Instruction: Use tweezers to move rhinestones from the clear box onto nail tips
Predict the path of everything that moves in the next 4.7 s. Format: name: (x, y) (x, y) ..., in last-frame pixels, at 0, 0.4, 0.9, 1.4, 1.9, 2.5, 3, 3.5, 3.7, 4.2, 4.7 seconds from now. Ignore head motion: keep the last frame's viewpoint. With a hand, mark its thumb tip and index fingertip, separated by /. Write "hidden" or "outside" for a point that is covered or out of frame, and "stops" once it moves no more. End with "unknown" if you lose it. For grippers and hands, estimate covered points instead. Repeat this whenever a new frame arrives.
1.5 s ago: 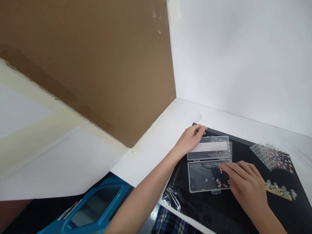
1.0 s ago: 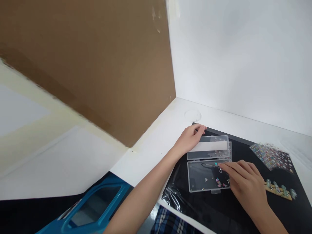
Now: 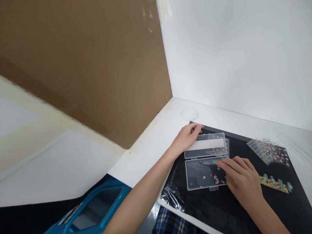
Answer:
right hand: (230, 167)/(215, 163) (230, 167)/(217, 163) (230, 162)/(220, 161) (229, 162)/(220, 162) (234, 164)/(221, 162) (234, 165)/(221, 162) (235, 164)/(222, 161) (235, 165)/(221, 161) (234, 166)/(220, 163) stops

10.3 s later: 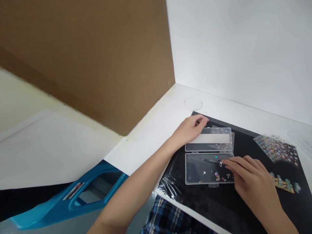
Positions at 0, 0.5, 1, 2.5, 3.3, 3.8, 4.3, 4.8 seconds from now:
metal tweezers: (216, 162) (217, 163) (217, 163) (221, 159) stops
right hand: (236, 166)/(223, 162) (236, 168)/(223, 163) (238, 169)/(223, 163) (236, 165)/(226, 157) (239, 164)/(227, 158) (245, 164)/(230, 159) stops

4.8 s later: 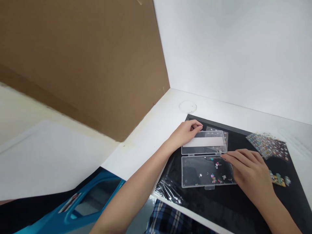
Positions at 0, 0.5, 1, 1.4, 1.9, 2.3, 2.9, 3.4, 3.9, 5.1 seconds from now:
right hand: (236, 161)/(222, 157) (237, 161)/(224, 158) (234, 160)/(222, 158) (235, 158)/(223, 152) (233, 157)/(221, 151) (235, 160)/(220, 155) (234, 159)/(222, 157) (233, 159)/(220, 156) (237, 160)/(224, 158) (240, 161)/(224, 157)

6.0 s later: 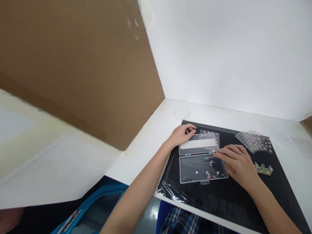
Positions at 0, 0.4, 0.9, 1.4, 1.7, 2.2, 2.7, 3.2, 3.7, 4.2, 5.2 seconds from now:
metal tweezers: (212, 157) (212, 158) (213, 158) (213, 158) (213, 157) (214, 155) (216, 153) (218, 152) (219, 150) (215, 155) (213, 163)
right hand: (227, 157)/(214, 156) (227, 157)/(214, 156) (227, 157)/(214, 156) (227, 158)/(213, 157) (226, 156)/(215, 155) (228, 155)/(217, 153) (227, 153)/(219, 150) (227, 153)/(220, 149) (228, 152)/(221, 148) (226, 155)/(216, 153) (228, 161)/(214, 162)

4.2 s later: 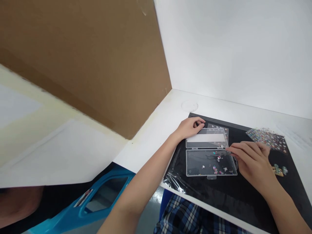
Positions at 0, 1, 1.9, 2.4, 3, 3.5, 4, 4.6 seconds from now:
metal tweezers: (224, 151) (222, 159) stops
right hand: (236, 153)/(226, 149) (238, 159)/(223, 158) (239, 159)/(222, 158) (239, 159)/(222, 158) (239, 160)/(222, 157) (238, 160)/(222, 158) stops

